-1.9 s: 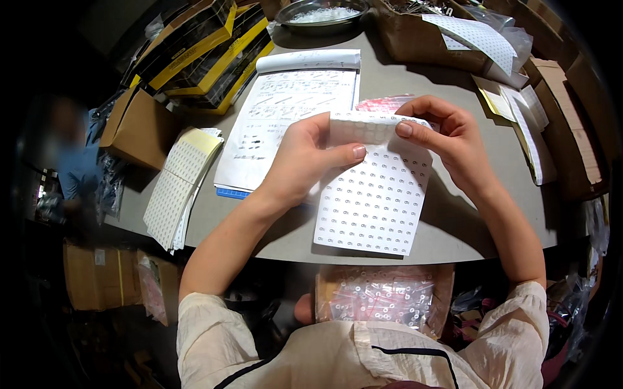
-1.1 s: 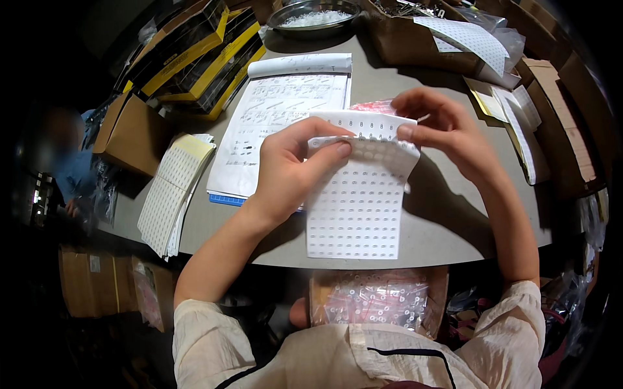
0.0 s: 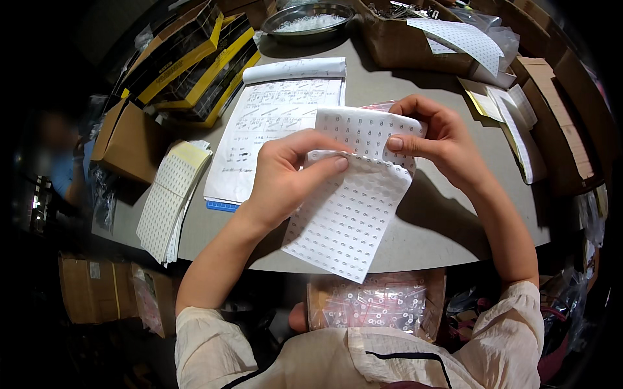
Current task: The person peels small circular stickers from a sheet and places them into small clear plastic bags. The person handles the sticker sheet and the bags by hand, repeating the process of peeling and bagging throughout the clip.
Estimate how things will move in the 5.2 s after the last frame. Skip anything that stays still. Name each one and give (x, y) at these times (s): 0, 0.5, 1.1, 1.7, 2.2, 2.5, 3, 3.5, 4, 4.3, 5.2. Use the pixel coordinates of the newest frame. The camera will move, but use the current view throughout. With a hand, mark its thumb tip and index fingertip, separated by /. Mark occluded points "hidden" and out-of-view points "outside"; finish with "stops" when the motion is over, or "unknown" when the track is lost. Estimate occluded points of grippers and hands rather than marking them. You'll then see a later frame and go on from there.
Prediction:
white sticker sheet with curled top: (346, 214) (351, 209) (345, 221) (349, 213) (341, 223) (340, 222) (342, 226) (344, 229) (346, 229) (345, 230) (343, 226)
flat white sticker sheet: (367, 138) (373, 142) (365, 155) (361, 146) (363, 158) (356, 155) hidden hidden hidden hidden hidden
small clear zip bag: hidden hidden hidden hidden hidden hidden (411, 116) (440, 123) hidden hidden (439, 123)
left hand: (343, 167)/(349, 153) (337, 161)/(343, 146) (343, 174)/(353, 158) (337, 162)/(345, 149) (341, 174)/(350, 162) (341, 173)/(346, 163) (354, 177)/(359, 170) (355, 182)/(361, 174) (358, 182)/(364, 174) (358, 182)/(364, 173) (352, 173)/(358, 167)
right hand: (391, 146)/(386, 121) (398, 140)/(387, 124) (381, 162)/(380, 153) (380, 156)/(387, 150) (395, 163)/(388, 147) (395, 167)/(386, 157) (402, 110)/(406, 108) (422, 115)/(431, 111) (419, 116)/(428, 103) (395, 116)/(391, 106) (403, 183)/(402, 174)

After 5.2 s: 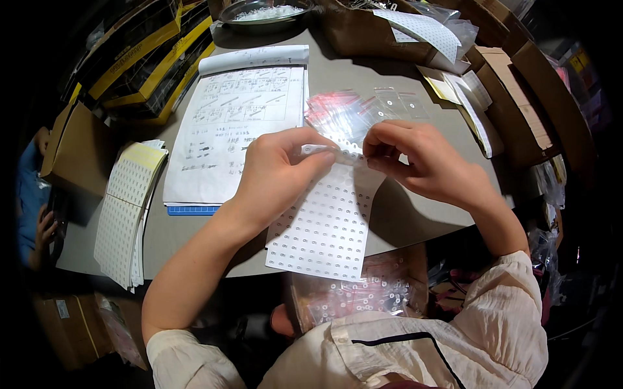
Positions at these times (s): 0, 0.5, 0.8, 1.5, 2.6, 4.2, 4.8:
white sticker sheet with curled top: (323, 214) (321, 213) (322, 213) (325, 214) (328, 216) (324, 197) (333, 221)
flat white sticker sheet: hidden (356, 157) (362, 157) (364, 154) (369, 157) (355, 131) hidden
small clear zip bag: (413, 105) (413, 105) (423, 107) hidden (425, 111) (397, 256) hidden
small clear zip bag: (388, 102) (388, 102) (388, 102) (388, 102) (388, 102) (396, 247) hidden
left hand: (329, 158)/(332, 151) (325, 159)/(325, 153) (324, 160)/(327, 154) (328, 159)/(329, 153) (331, 160)/(333, 153) (317, 140)/(317, 133) (335, 166)/(337, 157)
right hand: (380, 164)/(379, 155) (394, 163)/(388, 150) (420, 101)/(423, 104) (399, 99)/(398, 91) (418, 120)/(412, 95) (424, 269)/(403, 246) (364, 159)/(360, 144)

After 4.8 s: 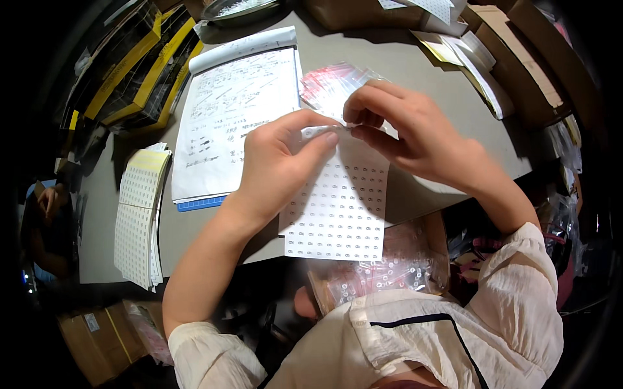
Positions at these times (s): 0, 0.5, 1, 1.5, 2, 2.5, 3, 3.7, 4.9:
white sticker sheet with curled top: (339, 196) (331, 198) (331, 201) (335, 200) (337, 203) (338, 204) (360, 193) (358, 195) (358, 207)
flat white sticker sheet: hidden hidden (368, 140) (370, 137) (371, 139) (374, 142) (369, 127) hidden (368, 139)
small clear zip bag: hidden hidden hidden (367, 83) (420, 97) (417, 117) (417, 117) (417, 117) (423, 123)
small clear zip bag: hidden hidden hidden hidden hidden hidden (361, 90) (376, 83) (376, 83)
left hand: (334, 139)/(336, 131) (335, 132)/(337, 132) (336, 142)/(334, 139) (340, 141)/(338, 135) (342, 145)/(340, 137) (341, 146)/(341, 138) (345, 139)/(349, 132) (337, 145)/(345, 142) (341, 157)/(350, 145)
right hand: (363, 129)/(356, 114) (382, 136)/(365, 125) (385, 75)/(394, 70) (372, 73)/(372, 64) (386, 76)/(407, 81) (398, 88)/(395, 70) (358, 68)/(339, 52) (388, 98)/(381, 89) (420, 112)/(421, 114)

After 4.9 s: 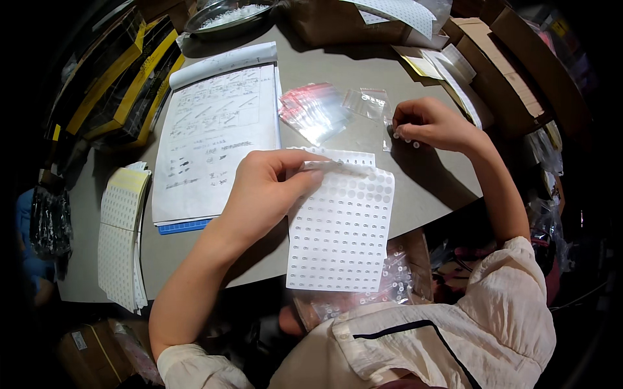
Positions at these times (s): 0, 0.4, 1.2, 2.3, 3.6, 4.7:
flat white sticker sheet: (349, 159) (349, 159) (347, 158) (352, 160) hidden (360, 168)
small clear zip bag: (372, 103) (389, 119) (392, 129) (392, 129) hidden hidden
small clear zip bag: (355, 101) (355, 101) (358, 102) (367, 109) hidden hidden
left hand: (321, 179)/(330, 165) (323, 180)/(329, 165) (322, 179)/(328, 166) (325, 179)/(328, 165) (316, 169)/(325, 157) (323, 161)/(323, 182)
right hand: (400, 129)/(401, 130) (388, 109)/(390, 102) (367, 95)/(368, 79) (396, 100)/(381, 75) (344, 161)/(334, 140) (346, 92)/(354, 83)

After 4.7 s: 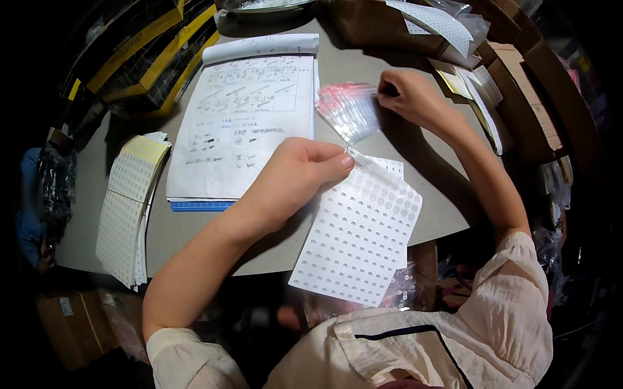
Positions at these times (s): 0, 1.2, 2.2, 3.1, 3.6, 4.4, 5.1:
white sticker sheet with curled top: (356, 231) (354, 230) (355, 231) (346, 241) (345, 247) (347, 244) (349, 241)
flat white sticker sheet: (391, 172) (389, 170) (398, 260) (390, 182) (395, 197) (388, 188) (386, 183)
small clear zip bag: hidden (381, 104) (410, 99) (410, 99) (410, 99) (410, 99) (421, 107)
left hand: (356, 160)/(352, 181) (354, 165)/(355, 175) (349, 164)/(354, 170) (355, 182)/(354, 181) (357, 190)/(355, 187) (349, 185)/(352, 188) (353, 182)/(352, 187)
right hand: (379, 96)/(387, 89) (381, 91)/(370, 75) (370, 166)/(373, 157) (393, 116)/(401, 113) (376, 167)/(375, 153) (420, 97)/(427, 96) (426, 107)/(425, 100)

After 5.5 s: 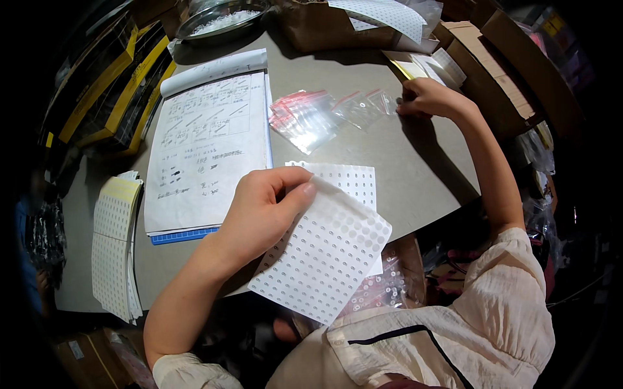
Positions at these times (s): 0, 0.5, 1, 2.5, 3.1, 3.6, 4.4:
white sticker sheet with curled top: (320, 250) (322, 260) (324, 263) (319, 261) (322, 263) (321, 264) (316, 231)
flat white sticker sheet: (350, 186) (365, 200) (375, 225) (360, 199) (361, 203) (359, 205) (340, 153)
small clear zip bag: (402, 107) (417, 115) (417, 115) (417, 115) (417, 115) (417, 115) (400, 107)
small clear zip bag: hidden hidden hidden (301, 62) (380, 161) (371, 152) (399, 160)
left hand: (311, 190)/(317, 194) (321, 207)/(323, 204) (326, 219)/(332, 214) (324, 207)/(328, 206) (327, 209)/(327, 209) (323, 207)/(322, 208) (276, 157)/(287, 160)
right hand: (401, 111)/(411, 106) (347, 170)/(348, 152) (340, 186)/(328, 178) (318, 69)/(314, 57) (384, 137)/(392, 147) (374, 152)/(370, 138) (397, 121)/(390, 91)

